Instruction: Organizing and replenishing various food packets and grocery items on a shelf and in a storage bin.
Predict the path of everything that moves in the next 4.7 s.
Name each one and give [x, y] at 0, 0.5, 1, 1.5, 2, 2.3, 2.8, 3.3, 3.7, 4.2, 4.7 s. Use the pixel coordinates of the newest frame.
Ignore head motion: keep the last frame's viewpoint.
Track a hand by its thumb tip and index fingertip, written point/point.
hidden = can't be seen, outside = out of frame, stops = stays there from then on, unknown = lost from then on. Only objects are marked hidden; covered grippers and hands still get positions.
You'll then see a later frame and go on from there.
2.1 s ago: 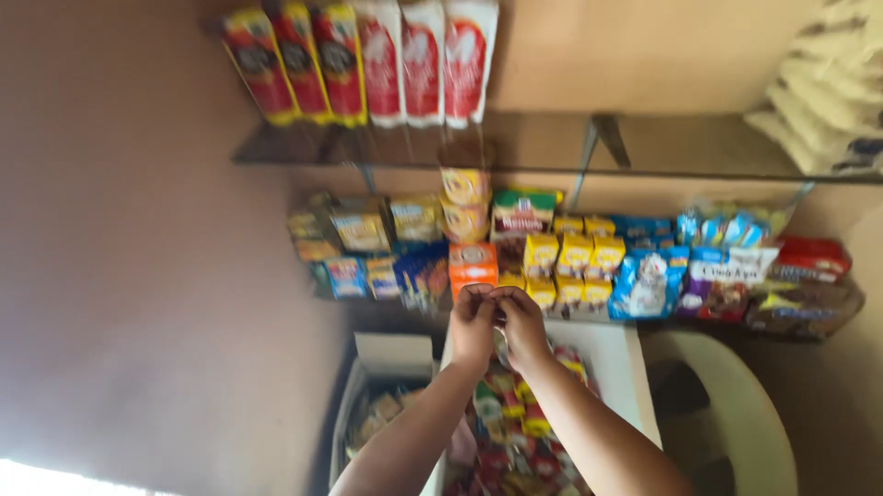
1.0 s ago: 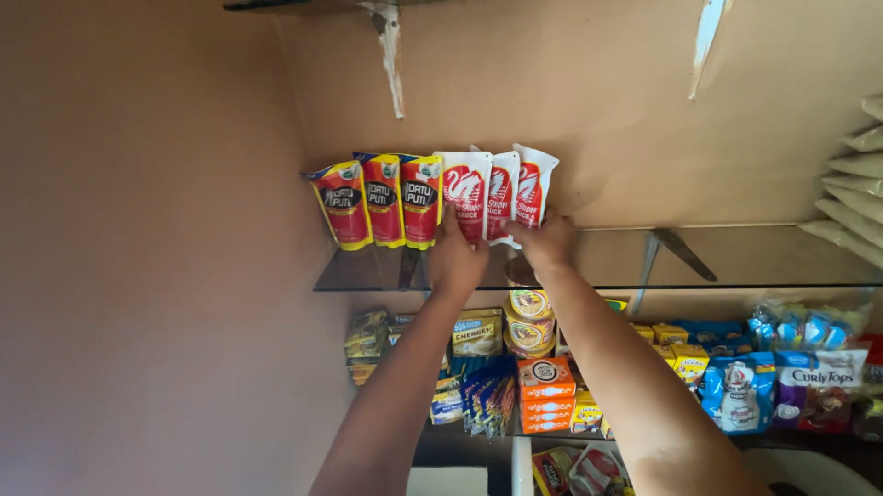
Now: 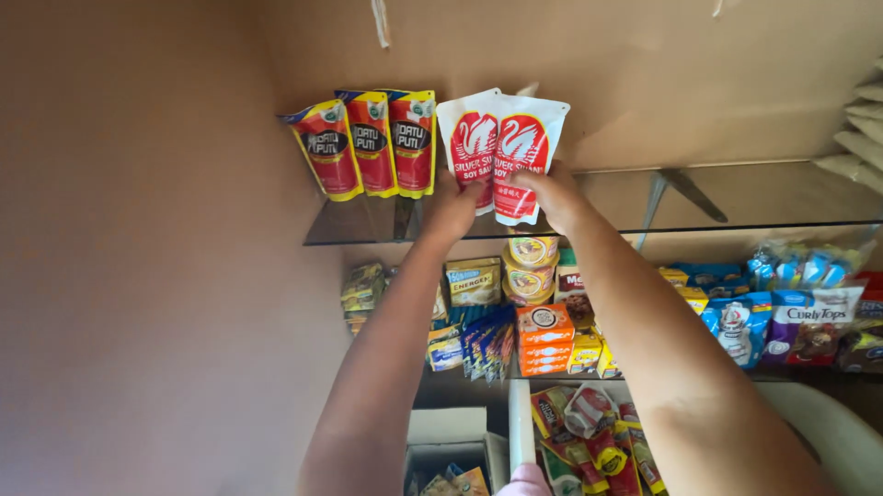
white and red soy sauce pouch: [470, 152] [489, 171] [610, 334] outside [536, 443] [506, 422] stops
pair of white and red soy sauce pouches: [523, 157] [589, 178] [704, 356] outside [591, 439] [549, 406] [583, 421] stops
red and yellow Datu Puti pouch: [327, 150] [327, 150] [327, 150] [327, 150] [327, 150] [327, 150] [327, 150] [327, 150] [327, 150] [338, 146] [348, 151]
left hand: [479, 182]/[462, 175] [499, 201]/[484, 192] [592, 346]/[588, 319] outside [547, 448]/[539, 441] [530, 427]/[526, 416] [534, 421]/[533, 416] [483, 281]/[484, 271] [370, 167]/[350, 151] [365, 168]/[323, 157] [368, 175]/[324, 167]
right hand: [514, 176]/[511, 160] [562, 206]/[565, 174] [685, 394]/[674, 343] outside [575, 445]/[573, 448] [547, 418]/[549, 406] [539, 422]/[530, 412] [496, 285]/[490, 270] [437, 206]/[433, 179] [383, 192]/[409, 146] [397, 160]/[399, 155]

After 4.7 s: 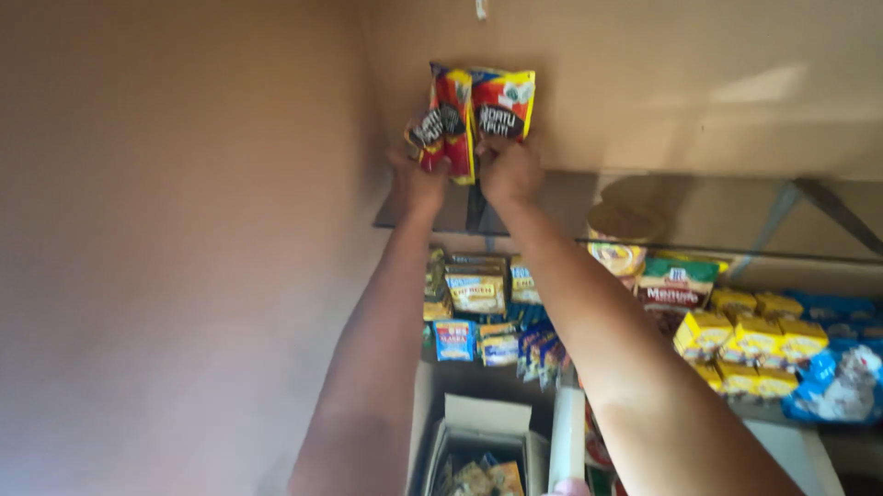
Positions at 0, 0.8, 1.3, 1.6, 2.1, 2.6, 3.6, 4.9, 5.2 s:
red and yellow Datu Puti pouch: [429, 135] [436, 138] [446, 141] [458, 157] [612, 361] outside [661, 441] stops
pair of red and yellow Datu Puti pouches: [486, 120] [499, 122] [498, 135] [541, 155] [724, 401] outside [689, 462] stops
left hand: [447, 165]/[401, 151] [454, 170]/[425, 154] [456, 177]/[429, 166] [472, 186]/[444, 165] [639, 402]/[625, 371] outside outside outside outside
right hand: [481, 151]/[484, 144] [498, 146]/[503, 144] [495, 164]/[505, 152] [553, 176]/[558, 167] [770, 432]/[759, 409] outside outside outside outside

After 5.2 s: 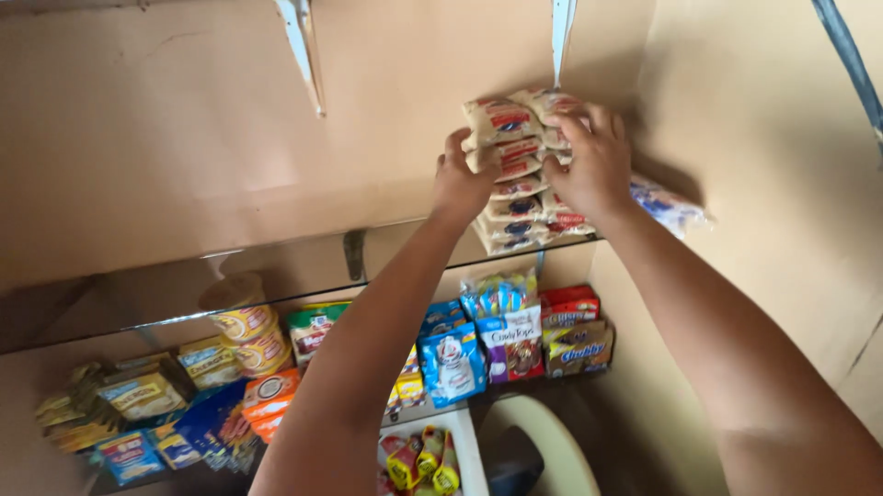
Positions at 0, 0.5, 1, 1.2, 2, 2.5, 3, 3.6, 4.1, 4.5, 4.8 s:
pair of beige Victoria sugar packs: [502, 128] [516, 122] [514, 120] [506, 116] [465, 253] [403, 450] outside outside outside stops
left hand: [496, 165]/[463, 130] [523, 159]/[493, 103] [508, 141]/[485, 105] [497, 134]/[470, 104] [461, 335]/[452, 285] [418, 474]/[412, 455] outside outside outside [453, 358]/[453, 349] [532, 228]/[525, 208]
right hand: [549, 159]/[548, 121] [545, 146]/[541, 102] [543, 147]/[556, 99] [548, 129]/[561, 90] [498, 249]/[501, 212] [429, 455]/[426, 412] outside outside outside [458, 355]/[456, 346] [540, 226]/[537, 207]

